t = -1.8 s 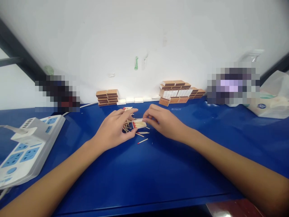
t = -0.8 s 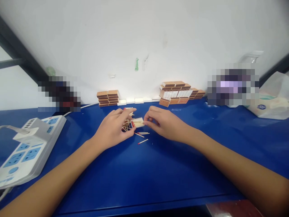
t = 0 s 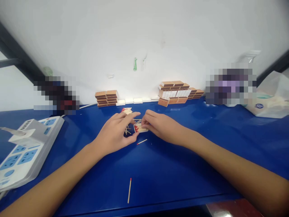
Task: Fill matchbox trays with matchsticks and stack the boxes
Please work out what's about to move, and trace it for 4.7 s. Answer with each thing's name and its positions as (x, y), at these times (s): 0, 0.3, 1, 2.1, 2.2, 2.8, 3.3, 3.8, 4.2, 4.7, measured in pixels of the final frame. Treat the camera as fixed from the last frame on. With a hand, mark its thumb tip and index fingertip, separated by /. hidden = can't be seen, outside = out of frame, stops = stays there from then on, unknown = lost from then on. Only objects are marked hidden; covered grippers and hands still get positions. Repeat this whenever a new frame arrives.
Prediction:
white matchbox tray with matches: (140, 128) (141, 128) (137, 122) (140, 121) (139, 122) (137, 120) (140, 121) (134, 113) (136, 114) (135, 115)
red-tipped matchstick: (130, 190) (130, 190) hidden (141, 117) (139, 118) hidden hidden hidden hidden hidden
small bunch of matchsticks: hidden hidden hidden hidden hidden hidden hidden (135, 125) (139, 126) (145, 118)
left hand: (136, 130)/(142, 113) (136, 130)/(141, 113) (132, 127)/(137, 110) (135, 126)/(134, 102) (134, 126)/(134, 103) (132, 125)/(133, 105) (135, 125)/(132, 105) (130, 117)/(125, 101) (131, 119)/(127, 102) (131, 121)/(128, 103)
right hand: (145, 123)/(145, 125) (144, 122)/(143, 125) (131, 206)/(133, 197) (142, 117)/(140, 117) (141, 118)/(139, 119) (143, 134)/(145, 136) (148, 112)/(150, 115) (139, 124)/(140, 124) (143, 126)/(146, 126) (148, 117)/(151, 119)

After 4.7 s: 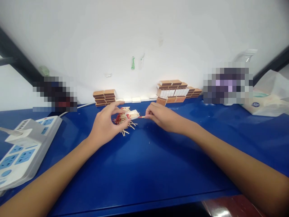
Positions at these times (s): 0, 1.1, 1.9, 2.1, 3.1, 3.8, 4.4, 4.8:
white matchbox tray with matches: (132, 115) (138, 121) (137, 121) (138, 120) (136, 116) (137, 116) (137, 117) (138, 119)
small bunch of matchsticks: (142, 117) (138, 119) (136, 119) (137, 119) (137, 115) (138, 115) (137, 117) (137, 117)
left hand: (128, 120)/(125, 102) (133, 127)/(132, 110) (133, 126)/(131, 112) (135, 125)/(132, 112) (133, 121)/(129, 111) (133, 120)/(130, 114) (134, 121)/(130, 112) (135, 124)/(131, 111)
right hand: (145, 116)/(148, 118) (143, 120)/(143, 121) (142, 121)/(140, 122) (141, 121)/(139, 120) (141, 116)/(145, 117) (141, 116)/(145, 118) (141, 117)/(143, 118) (140, 119)/(141, 119)

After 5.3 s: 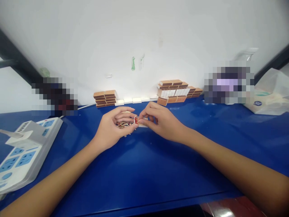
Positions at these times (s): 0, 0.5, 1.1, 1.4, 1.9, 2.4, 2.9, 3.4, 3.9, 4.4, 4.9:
white matchbox tray with matches: (141, 122) (141, 122) (138, 118) (134, 112) (129, 109) (130, 109) (132, 113) (138, 118) (129, 112) (133, 112) (133, 113)
small bunch of matchsticks: hidden hidden hidden hidden (132, 124) (138, 124) (141, 117) (139, 117) (139, 116) hidden hidden
left hand: (138, 127)/(134, 112) (138, 127)/(135, 113) (136, 122)/(131, 111) (132, 117)/(126, 108) (129, 113)/(122, 106) (129, 114)/(122, 106) (130, 118)/(125, 110) (136, 123)/(132, 113) (129, 115)/(121, 105) (130, 116)/(122, 103) (129, 118)/(124, 105)
right hand: (141, 121)/(141, 121) (142, 122)/(139, 122) (141, 122)/(136, 119) (146, 113)/(143, 113) (135, 125)/(137, 126) (141, 124)/(143, 126) (145, 115)/(145, 117) (142, 115)/(143, 117) (143, 116)/(143, 118) (162, 95)/(163, 97) (190, 83)/(189, 85)

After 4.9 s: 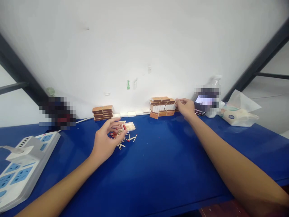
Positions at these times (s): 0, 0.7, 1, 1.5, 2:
orange matchbox sleeve: (180, 101) (183, 95) (144, 110) (140, 120) (138, 122)
right hand: (178, 99)/(177, 101) (186, 93)/(187, 96) (148, 108)/(151, 115) (141, 119)/(148, 124) (141, 120)/(144, 125)

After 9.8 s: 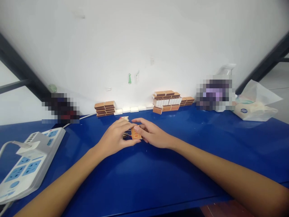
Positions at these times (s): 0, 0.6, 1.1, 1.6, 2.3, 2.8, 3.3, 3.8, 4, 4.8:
orange matchbox sleeve: (136, 133) (102, 106) (97, 104) (96, 103) (99, 102) stops
empty white matchbox tray: (149, 106) (149, 106) (149, 106) (149, 106) (149, 106) (149, 106) (149, 106) (149, 105) (148, 105) (124, 121)
left hand: (139, 139)/(140, 127) (105, 109)/(104, 103) (103, 103)/(98, 97) (100, 104)/(97, 100) (101, 102)/(98, 99) (122, 125)/(121, 124) (123, 126)/(123, 125) (122, 126)/(122, 126) (122, 126)/(122, 126) (124, 126)/(125, 118)
right hand: (134, 126)/(131, 122) (137, 127)/(135, 124) (137, 127)/(137, 131) (138, 126)/(138, 130) (138, 126)/(140, 131) (142, 126)/(141, 125) (154, 114)/(154, 114) (149, 109)/(150, 106) (151, 106)/(149, 106) (135, 132)/(134, 128)

